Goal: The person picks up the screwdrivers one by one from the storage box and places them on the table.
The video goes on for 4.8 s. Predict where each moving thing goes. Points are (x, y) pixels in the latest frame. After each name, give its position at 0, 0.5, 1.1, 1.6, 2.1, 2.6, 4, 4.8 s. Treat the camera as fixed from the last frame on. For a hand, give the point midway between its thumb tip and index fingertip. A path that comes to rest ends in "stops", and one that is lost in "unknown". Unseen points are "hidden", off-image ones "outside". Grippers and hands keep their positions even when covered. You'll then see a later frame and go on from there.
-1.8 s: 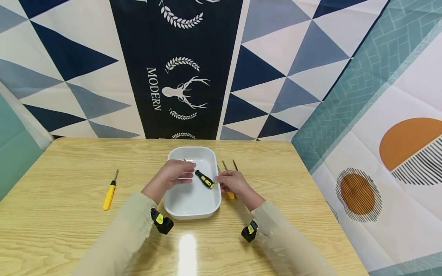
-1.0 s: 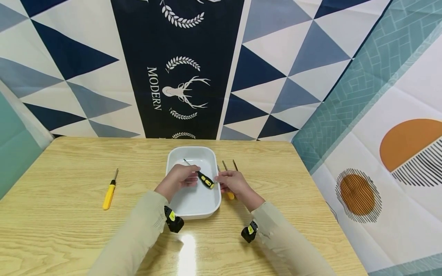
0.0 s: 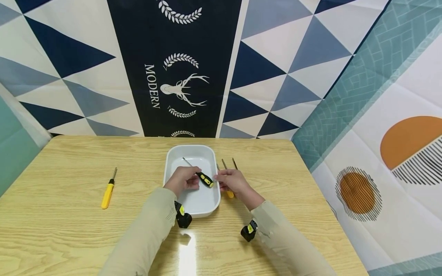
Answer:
black and yellow screwdriver: (201, 175) (201, 175) (202, 176) (202, 177) (201, 176) (200, 175) (189, 168) (182, 166)
left hand: (206, 172) (207, 173) (209, 174) (208, 175) (208, 174) (208, 173) (196, 170) (189, 168)

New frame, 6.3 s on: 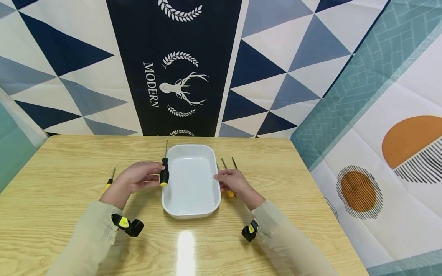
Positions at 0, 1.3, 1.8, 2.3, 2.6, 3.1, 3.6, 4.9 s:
black and yellow screwdriver: (165, 166) (142, 174) (137, 177) (130, 182) (128, 184) stops
left hand: (171, 168) (147, 175) (143, 179) (138, 185) (137, 187) (137, 189) (135, 189) (133, 187)

